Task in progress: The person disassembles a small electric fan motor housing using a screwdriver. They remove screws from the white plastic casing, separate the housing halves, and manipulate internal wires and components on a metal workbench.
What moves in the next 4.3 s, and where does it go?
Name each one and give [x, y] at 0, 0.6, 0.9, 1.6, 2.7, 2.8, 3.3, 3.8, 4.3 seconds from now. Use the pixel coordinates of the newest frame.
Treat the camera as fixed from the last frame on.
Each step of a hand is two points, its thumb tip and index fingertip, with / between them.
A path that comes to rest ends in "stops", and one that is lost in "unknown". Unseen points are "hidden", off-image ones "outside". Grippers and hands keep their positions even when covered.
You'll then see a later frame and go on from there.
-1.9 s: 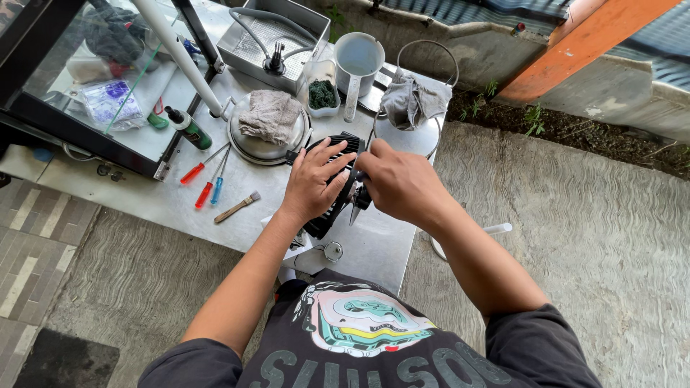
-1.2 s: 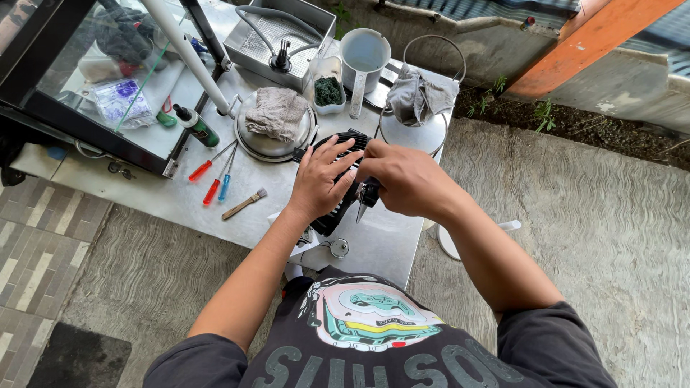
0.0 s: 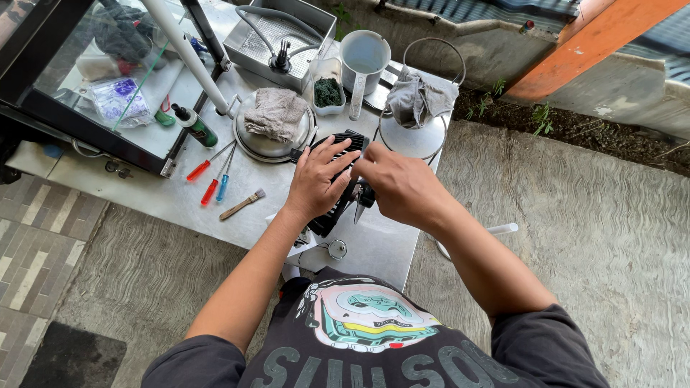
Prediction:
black fan grille with motor and blades: [337, 191] [338, 192] [336, 186] [307, 165] [300, 157] stops
dark blue-handled screwdriver: hidden [373, 180] [403, 178] [396, 179] [393, 174] [387, 173] [376, 165] stops
small metal screw: hidden hidden hidden hidden [326, 185] [316, 189] [197, 207] [120, 207] [59, 114]
white plastic motor casing: [302, 241] [302, 241] [300, 241] [300, 237] [288, 224] stops
left hand: [349, 174]/[357, 153] [350, 172]/[356, 154] [340, 165]/[347, 146] [339, 161]/[337, 145] [324, 191]/[326, 179] [314, 192]/[316, 179] [193, 213]/[202, 200] [124, 210]/[140, 201] [51, 112]/[64, 114]
right hand: [376, 189]/[359, 167] [386, 187]/[383, 178] [418, 182]/[414, 174] [414, 187]/[418, 176] [390, 179]/[396, 172] [380, 172]/[385, 165] [209, 212]/[196, 200] [133, 212]/[109, 206] [64, 115]/[58, 102]

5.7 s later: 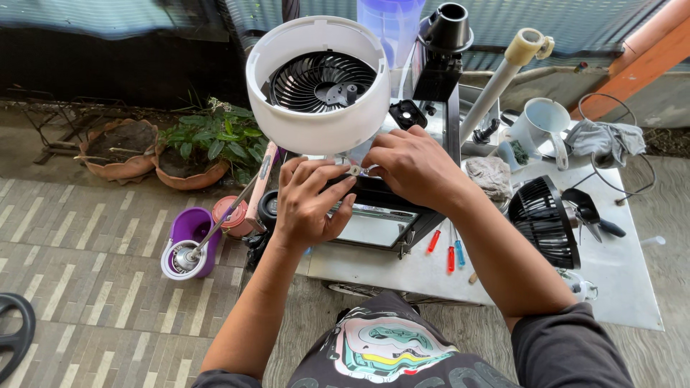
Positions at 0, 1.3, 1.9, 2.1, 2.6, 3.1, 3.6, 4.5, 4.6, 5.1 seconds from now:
black fan grille with motor and blades: [548, 221] [548, 221] [548, 221] [548, 221] [548, 221] [505, 192] [510, 198] [526, 207] [528, 207] [535, 210]
dark blue-handled screwdriver: [604, 225] [604, 225] [604, 225] [604, 225] [561, 199] [541, 194] [559, 185] [545, 206] [548, 207] [580, 212]
left hand: [351, 195]/[351, 180] [594, 275]/[593, 272] [611, 213]/[613, 207] [607, 204]/[608, 197] [595, 178]/[595, 176] [502, 200]/[477, 181] [516, 219]/[489, 195] [552, 245]/[527, 213] stops
right hand: [376, 172]/[370, 169] [615, 281]/[621, 275] [615, 232]/[619, 220] [597, 222]/[601, 209] [561, 214]/[564, 206] [547, 202]/[537, 196] [538, 198]/[543, 201] [536, 218]/[538, 203] [536, 216]/[540, 205] [568, 217]/[573, 214]

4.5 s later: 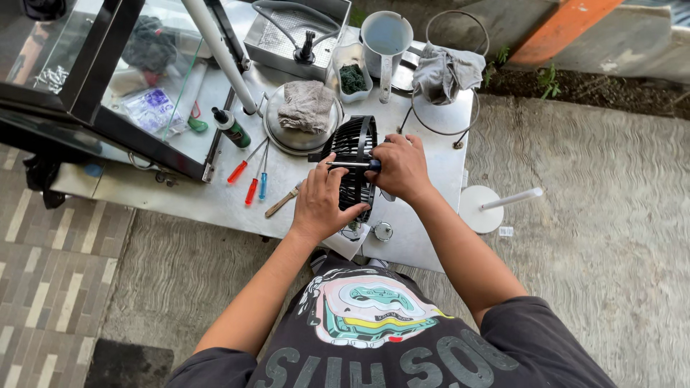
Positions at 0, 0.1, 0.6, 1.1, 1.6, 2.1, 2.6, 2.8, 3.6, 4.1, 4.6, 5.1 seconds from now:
dark blue-handled screwdriver: [367, 165] [369, 166] [436, 174] [404, 206] stops
black plastic bracket arm: hidden hidden hidden hidden hidden [402, 163] [352, 181] [329, 194] [237, 194] [233, 194] [243, 199] [243, 204]
small wooden-handled brush: [282, 202] [282, 202] [282, 202] [282, 202] [282, 202] [282, 202] [282, 202] [282, 202] [298, 204] [297, 191] [230, 204] [238, 205]
left hand: [365, 208]/[342, 171] [366, 209]/[344, 171] [365, 211]/[341, 172] [363, 215]/[341, 176] [361, 215]/[340, 175] [353, 210]/[327, 169] [305, 180]/[316, 169] [319, 206]/[321, 195] [217, 223]/[228, 209] [229, 219]/[241, 212] [237, 225]/[244, 216] [234, 232]/[239, 220]
right hand: [369, 177]/[375, 161] [369, 175]/[375, 163] [430, 179]/[438, 176] [401, 174]/[411, 153] [365, 177]/[368, 159] [418, 175]/[424, 172] [391, 170]/[391, 183] [358, 168]/[365, 182] [307, 198]/[304, 197] [296, 189]/[299, 183] [236, 211]/[227, 206] [244, 204]/[241, 199]

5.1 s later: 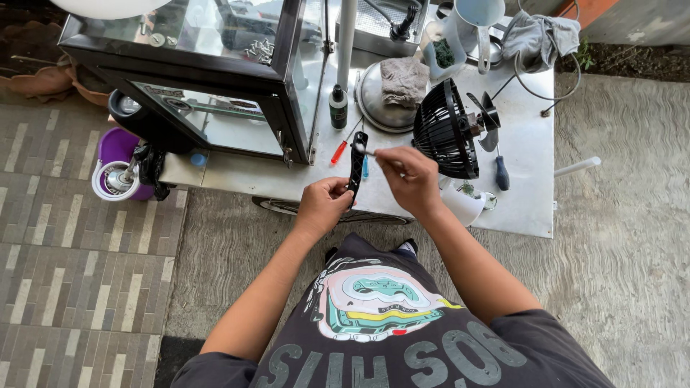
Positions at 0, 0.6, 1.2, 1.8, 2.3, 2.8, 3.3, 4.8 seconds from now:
black plastic bracket arm: [357, 167] [357, 168] [358, 170] [361, 174] [373, 176] [388, 175] [410, 179] [467, 170]
small wooden-handled brush: [379, 157] [381, 174] [386, 166] [386, 165] [403, 157] [420, 171] [458, 166] [539, 155]
left hand: [351, 194]/[350, 184] [346, 197]/[346, 188] [344, 199]/[346, 187] [347, 203]/[351, 193] [359, 202]/[363, 192] [372, 201]/[376, 189] [395, 203]/[399, 192] [457, 184]/[457, 172]
right hand: [380, 158]/[379, 153] [381, 174]/[379, 168] [390, 164]/[388, 159] [389, 165]/[388, 161] [403, 158]/[405, 153] [417, 169]/[416, 164] [449, 165]/[449, 160] [518, 167]/[513, 164]

